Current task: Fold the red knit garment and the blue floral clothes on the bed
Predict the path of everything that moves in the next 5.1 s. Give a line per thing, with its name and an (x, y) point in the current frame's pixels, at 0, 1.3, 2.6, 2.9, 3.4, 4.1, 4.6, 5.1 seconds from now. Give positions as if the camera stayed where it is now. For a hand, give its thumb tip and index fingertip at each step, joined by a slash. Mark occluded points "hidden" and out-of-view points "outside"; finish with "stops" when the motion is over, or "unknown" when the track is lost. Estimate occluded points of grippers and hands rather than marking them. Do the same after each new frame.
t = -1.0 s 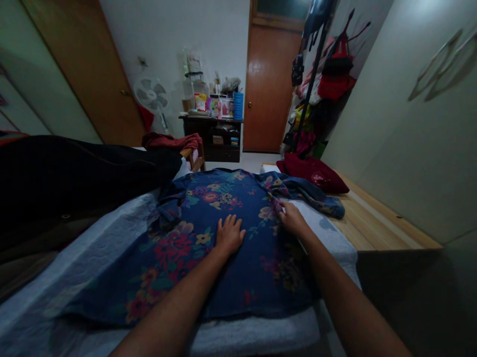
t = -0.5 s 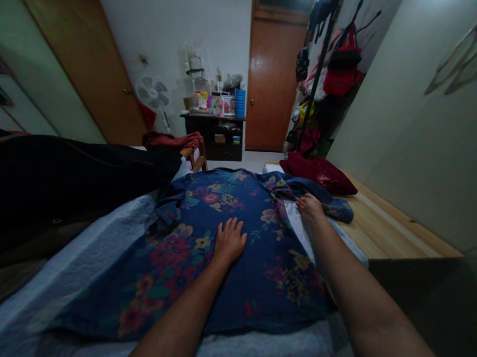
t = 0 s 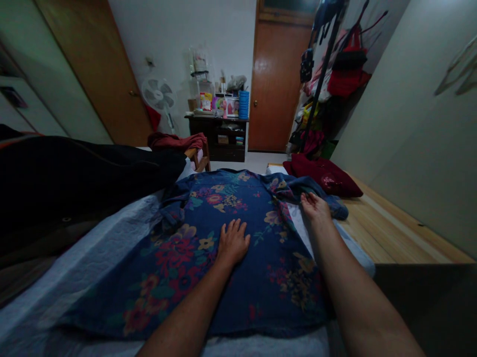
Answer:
blue floral shirt: (222, 250) (214, 248) (210, 247) (205, 246) (204, 245) (200, 244) stops
left hand: (248, 235)/(246, 224) (270, 226)/(259, 207) (208, 193)/(215, 183) (200, 201)/(209, 193) (200, 204)/(207, 198) (245, 228)/(237, 214) (242, 222)/(242, 212) (243, 209)/(244, 202)
right hand: (310, 192)/(314, 193) (291, 239)/(289, 227) (239, 297)/(232, 282) (235, 300)/(225, 288) (228, 302)/(219, 293) (251, 263)/(252, 245) stops

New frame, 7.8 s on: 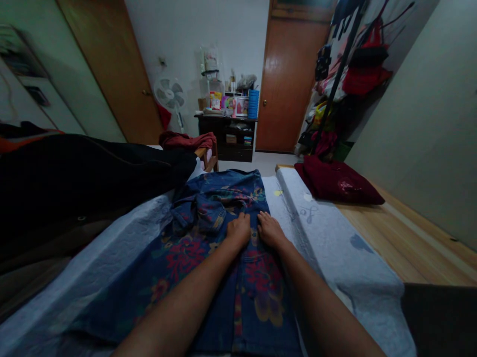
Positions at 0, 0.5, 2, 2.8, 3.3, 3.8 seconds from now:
blue floral shirt: (209, 248) (216, 238) (220, 227) (220, 227) (220, 227) (220, 223)
left hand: (246, 223)/(248, 220) (246, 209)/(243, 204) (248, 209)/(250, 200) stops
right hand: (259, 226)/(257, 215) (255, 211)/(253, 204) (257, 172)/(257, 172) (261, 175)/(261, 178) (262, 172)/(262, 176) unknown

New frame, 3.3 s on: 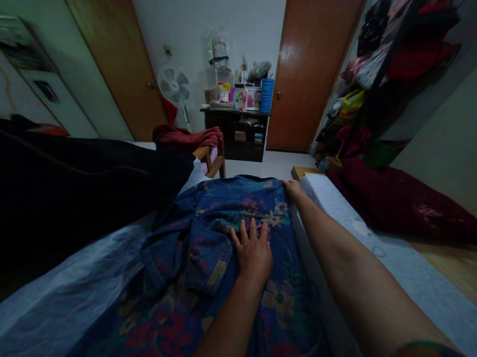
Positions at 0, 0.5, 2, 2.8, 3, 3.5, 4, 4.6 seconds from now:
blue floral shirt: (224, 264) (224, 265) (219, 265) (219, 284) (218, 283) (216, 287) (213, 300) (206, 327)
left hand: (268, 242)/(267, 224) (268, 242)/(267, 224) (267, 243)/(268, 227) (260, 238)/(257, 228) (259, 240)/(263, 223) (275, 249)/(277, 240) (281, 257)/(280, 240) (289, 282)/(292, 268)

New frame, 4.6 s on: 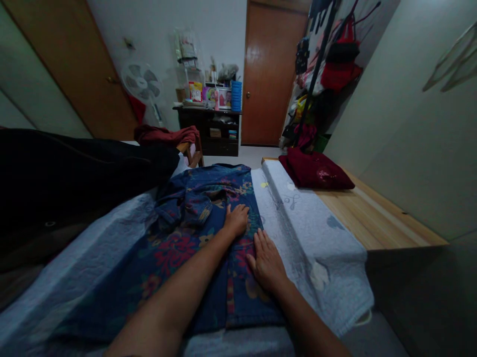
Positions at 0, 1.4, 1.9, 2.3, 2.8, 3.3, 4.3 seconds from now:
left hand: (247, 215)/(250, 210) (245, 277)/(247, 261) (241, 278)/(246, 271) (239, 279)/(243, 274) (241, 280)/(248, 269) stops
right hand: (247, 255)/(254, 235) (262, 289)/(257, 266) (252, 273)/(248, 264) (249, 271)/(248, 251) (253, 288)/(253, 262) (260, 280)/(257, 271) (242, 221)/(246, 209)

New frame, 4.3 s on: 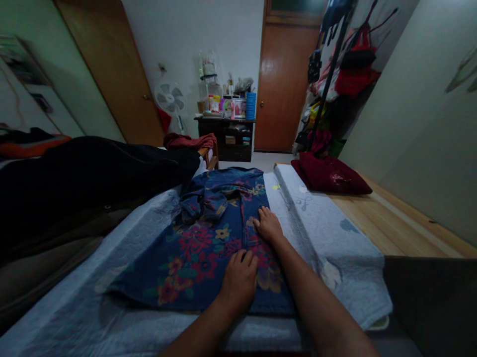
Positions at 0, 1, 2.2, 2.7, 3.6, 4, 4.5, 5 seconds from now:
blue floral shirt: (215, 236) (218, 228) (220, 227) stops
left hand: (253, 270)/(258, 261) (248, 212)/(249, 204) (244, 208)/(242, 198) (247, 210)/(249, 201) unknown
right hand: (254, 219)/(259, 209) (256, 220)/(258, 210) (251, 204)/(258, 196) (252, 195)/(254, 190) (258, 180)/(258, 180) stops

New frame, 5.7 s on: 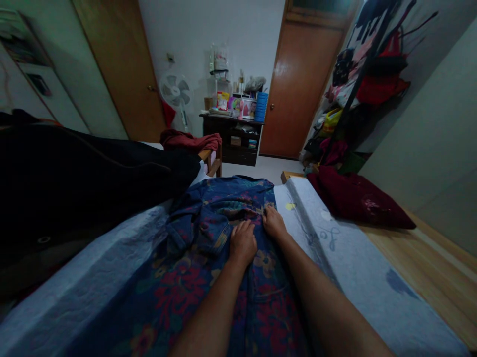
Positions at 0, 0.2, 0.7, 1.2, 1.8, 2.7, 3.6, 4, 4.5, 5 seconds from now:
blue floral shirt: (220, 258) (218, 259) (216, 271) (216, 273) (214, 278) (213, 278) (211, 282) stops
left hand: (252, 235)/(256, 226) (251, 235)/(256, 226) (227, 246)/(228, 227) (213, 239)/(218, 233) (245, 259)/(247, 253) (236, 251)/(232, 231) (231, 241)/(225, 228) (227, 241)/(224, 233) (261, 287)/(258, 243) (204, 230)/(198, 220)
right hand: (264, 216)/(264, 209) (261, 234)/(262, 222) (256, 262)/(256, 245) (258, 262)/(256, 248) (265, 261)/(269, 235) (276, 248)/(264, 253) (282, 293)/(272, 287) (278, 288)/(273, 282) (269, 265)/(266, 259) (268, 254)/(265, 244)

